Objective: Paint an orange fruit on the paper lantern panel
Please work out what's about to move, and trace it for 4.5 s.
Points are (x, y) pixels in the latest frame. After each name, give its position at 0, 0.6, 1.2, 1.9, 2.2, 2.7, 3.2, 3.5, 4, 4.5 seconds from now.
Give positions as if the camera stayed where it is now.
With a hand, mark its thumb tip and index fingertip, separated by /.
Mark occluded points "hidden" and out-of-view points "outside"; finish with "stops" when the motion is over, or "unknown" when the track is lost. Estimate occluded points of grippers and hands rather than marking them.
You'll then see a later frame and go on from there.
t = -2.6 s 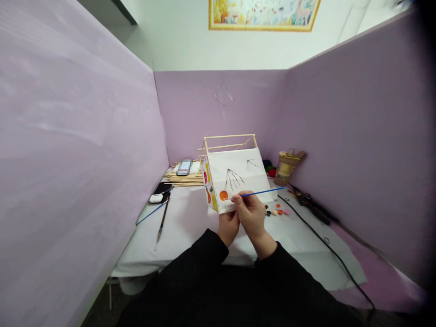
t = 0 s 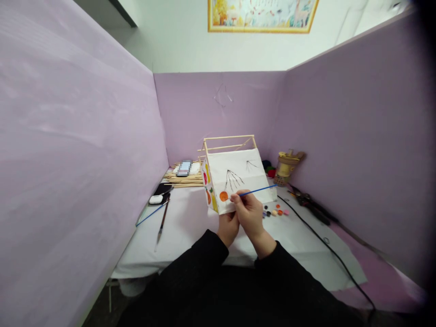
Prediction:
thin blue paintbrush: (252, 192) (261, 194) (257, 193) (259, 196) (259, 196) (255, 196) stops

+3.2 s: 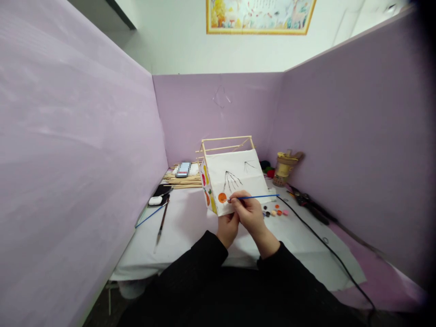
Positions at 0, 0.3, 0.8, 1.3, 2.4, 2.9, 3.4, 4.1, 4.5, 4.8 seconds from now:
thin blue paintbrush: (252, 197) (254, 196) (252, 196) (253, 198) (262, 194) (260, 197) (253, 196) stops
left hand: (240, 208)/(238, 199) (240, 208)/(238, 198) (240, 208)/(238, 199) (240, 209)/(238, 199) (238, 204)/(241, 205) (237, 203)/(240, 207) (236, 202)/(239, 204) stops
right hand: (234, 199)/(232, 200) (234, 198)/(232, 199) (234, 198)/(232, 199) (234, 199)/(232, 199) (244, 195)/(243, 197) (244, 196)/(240, 197) (233, 196)/(232, 194) stops

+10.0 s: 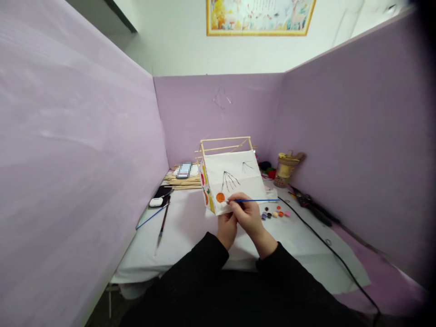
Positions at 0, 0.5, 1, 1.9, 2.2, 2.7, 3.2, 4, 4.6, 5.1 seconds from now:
thin blue paintbrush: (251, 201) (250, 200) (254, 198) (320, 192) (333, 201) (311, 205) (303, 204) stops
left hand: (239, 207)/(240, 203) (240, 208)/(240, 203) (240, 207)/(241, 203) (240, 206)/(241, 216) stops
right hand: (232, 201)/(229, 200) (233, 201)/(229, 200) (234, 200)/(231, 200) (291, 190)/(288, 188) (310, 198)/(307, 200) (298, 203)/(297, 206) (293, 203)/(292, 205) (289, 203)/(287, 205) (291, 203)/(290, 205) (293, 201)/(293, 205)

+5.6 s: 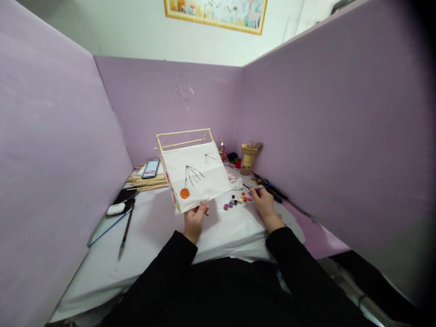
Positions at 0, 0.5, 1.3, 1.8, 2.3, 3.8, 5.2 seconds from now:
thin blue paintbrush: (258, 189) (259, 189) (262, 191) (262, 192) (262, 192) (222, 199) (211, 205)
left hand: (203, 202)/(206, 209) (204, 202)/(207, 209) (205, 202)/(207, 210) (205, 202)/(207, 209) (205, 202)/(207, 210) (205, 203)/(204, 199) (204, 203)/(201, 197)
right hand: (251, 189)/(252, 192) (252, 189)/(253, 192) (254, 192)/(253, 194) (256, 193)/(254, 193) (255, 194)/(254, 195) (201, 195)/(201, 192) (193, 199)/(189, 197)

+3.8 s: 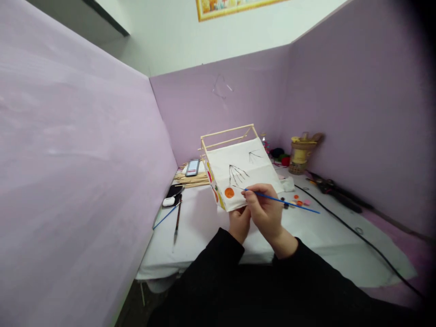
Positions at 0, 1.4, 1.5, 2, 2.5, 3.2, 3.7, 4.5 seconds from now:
thin blue paintbrush: (275, 200) (262, 205) (261, 204) (263, 205) (260, 203) (261, 202) (262, 199) (266, 201)
right hand: (249, 193)/(249, 190) (240, 197)/(236, 195) stops

